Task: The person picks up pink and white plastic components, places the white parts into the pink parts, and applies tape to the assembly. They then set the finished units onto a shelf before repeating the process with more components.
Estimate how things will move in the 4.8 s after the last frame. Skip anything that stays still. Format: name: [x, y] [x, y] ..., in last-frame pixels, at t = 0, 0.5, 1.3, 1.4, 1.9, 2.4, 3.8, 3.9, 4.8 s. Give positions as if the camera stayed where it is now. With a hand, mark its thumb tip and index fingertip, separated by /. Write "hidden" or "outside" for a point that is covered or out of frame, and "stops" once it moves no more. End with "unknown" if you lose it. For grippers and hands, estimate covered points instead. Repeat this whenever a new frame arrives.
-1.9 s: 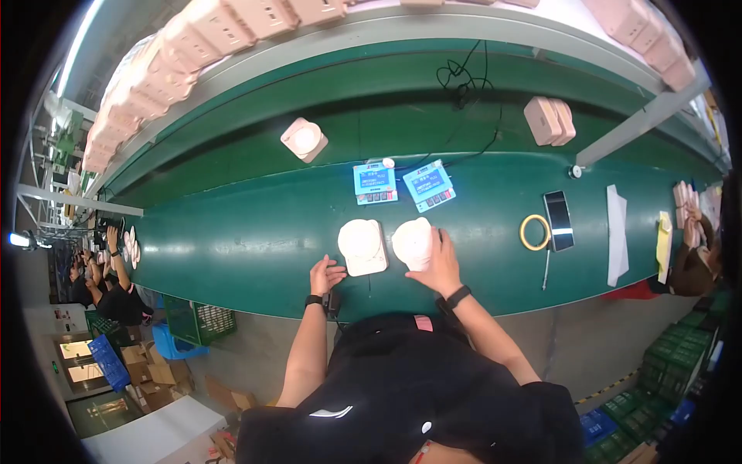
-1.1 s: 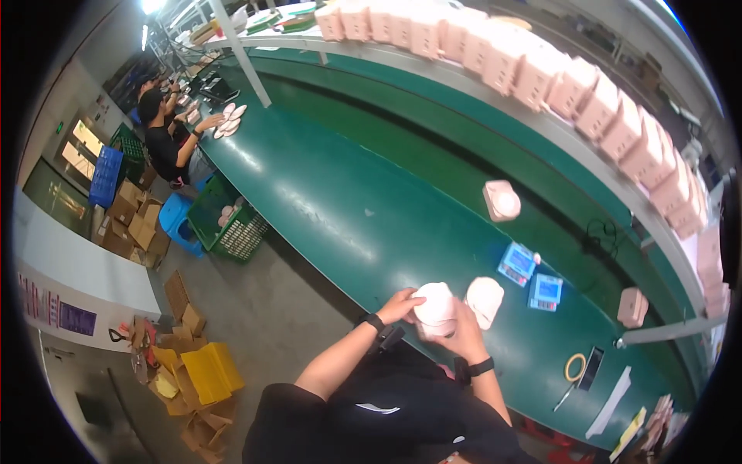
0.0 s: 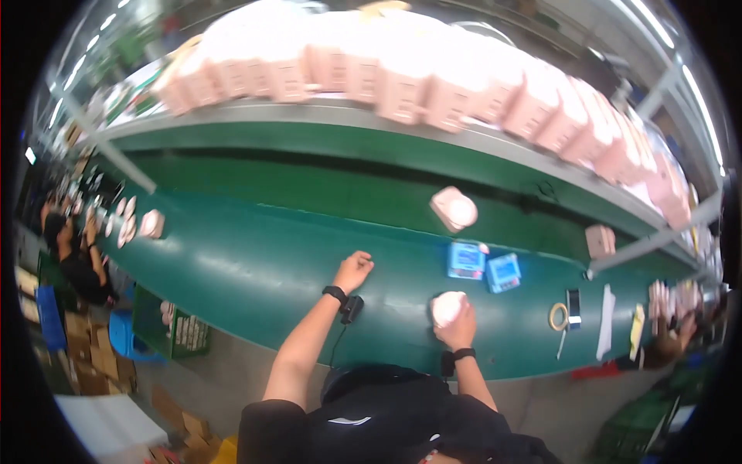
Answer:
pink speaker box with round disc: [448, 310] [484, 317] [488, 311] [489, 310] [483, 313] [483, 314] [482, 318] [484, 318] [484, 304]
pink speaker box with round disc: [453, 209] [483, 208] [370, 276] [376, 297] [418, 320] [424, 321] [440, 321] stops
left hand: [371, 264]/[367, 255] [475, 237]/[469, 203] [381, 291]/[347, 257] [384, 310]/[353, 277] [408, 333]/[397, 300] [414, 337]/[398, 307] [389, 340]/[382, 327] [390, 337]/[387, 326] [395, 332]/[391, 323]
right hand: [439, 326]/[468, 297] [473, 344]/[492, 306] [482, 331]/[504, 294] [480, 330]/[503, 294] [471, 329]/[502, 300] [475, 332]/[498, 296] [491, 329]/[495, 312] [492, 328]/[497, 310] [492, 320]/[498, 301]

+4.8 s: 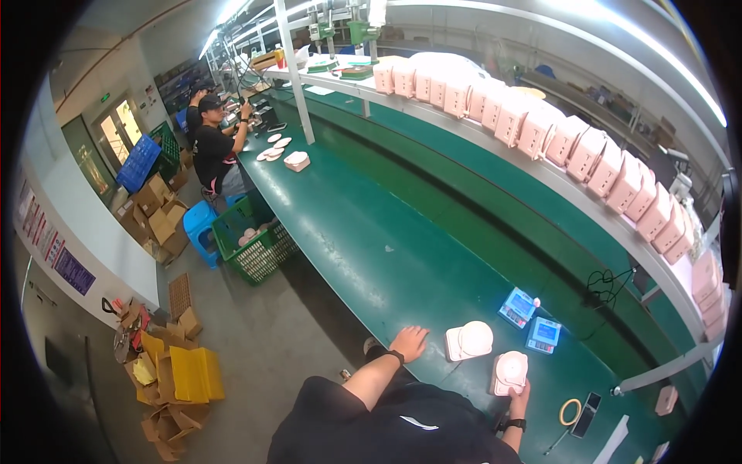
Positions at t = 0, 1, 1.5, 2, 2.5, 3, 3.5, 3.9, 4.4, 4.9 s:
pink speaker box with round disc: [510, 372] [510, 373] [510, 372] [510, 373] [511, 372] [515, 372] [519, 375] [522, 371] [547, 383] [559, 387]
right hand: [509, 390]/[523, 377] [496, 392]/[525, 375] [497, 393]/[525, 375] [496, 393]/[526, 375] [494, 392]/[524, 375] [490, 389]/[519, 375] [488, 388]/[518, 375] [486, 386]/[520, 372] [527, 392]/[534, 397] [532, 389]/[543, 394]

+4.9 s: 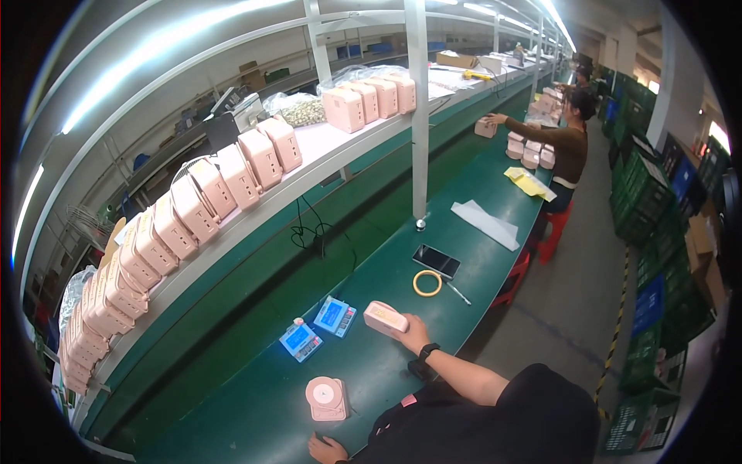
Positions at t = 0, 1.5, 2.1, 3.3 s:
pink speaker box with round disc: [386, 319] [364, 224] stops
pink speaker box with round disc: [327, 398] [327, 398] [328, 394] [368, 350]
left hand: [326, 437]/[316, 437] [333, 442]/[319, 441] [343, 400]/[320, 390] [348, 434]/[328, 425]
right hand: [390, 331]/[398, 317] [370, 268]/[378, 251] [444, 355]/[443, 337] [378, 368]/[377, 331]

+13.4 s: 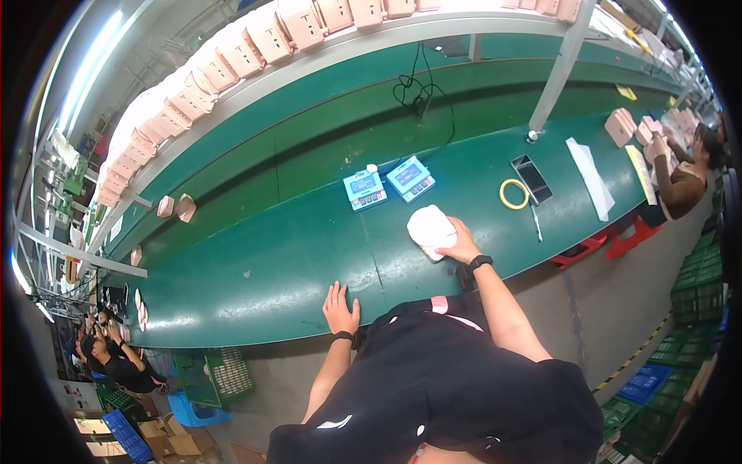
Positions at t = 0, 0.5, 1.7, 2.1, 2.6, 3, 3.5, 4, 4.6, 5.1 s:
pink speaker box with round disc: [431, 232] [442, 230] [162, 293] stops
right hand: [437, 253]/[448, 217] [438, 255]/[448, 218] [393, 270]/[392, 251] [394, 276]/[392, 247] [390, 275]/[387, 248] [390, 278]/[385, 249] [392, 277]/[384, 254] [402, 277]/[390, 258] [459, 248]/[471, 216] [458, 245]/[483, 218]

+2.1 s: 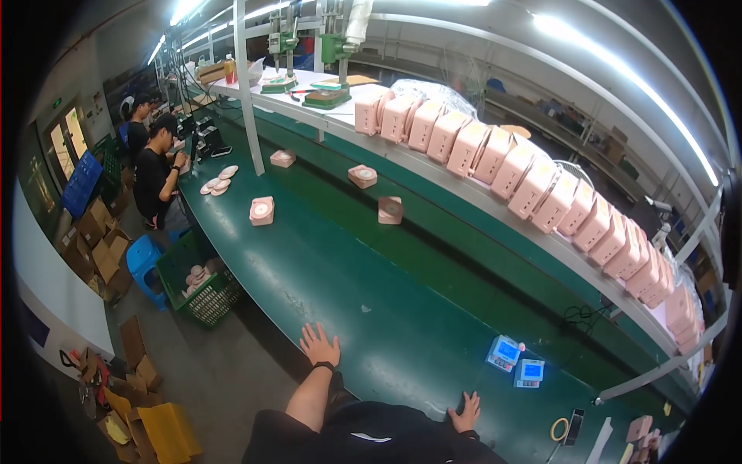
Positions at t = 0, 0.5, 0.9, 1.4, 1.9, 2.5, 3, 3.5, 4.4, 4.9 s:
left hand: [336, 339]/[316, 324] [334, 339]/[314, 323] [337, 350]/[318, 335] [349, 374]/[330, 358] [354, 385]/[333, 368] [354, 383]/[331, 374] unknown
right hand: [446, 412]/[464, 394] [446, 410]/[463, 392] [444, 412]/[462, 392] [448, 414]/[458, 394] [455, 420]/[458, 400] [496, 430]/[520, 417] [496, 428]/[523, 423] [504, 428]/[530, 429] [498, 437]/[532, 433] unknown

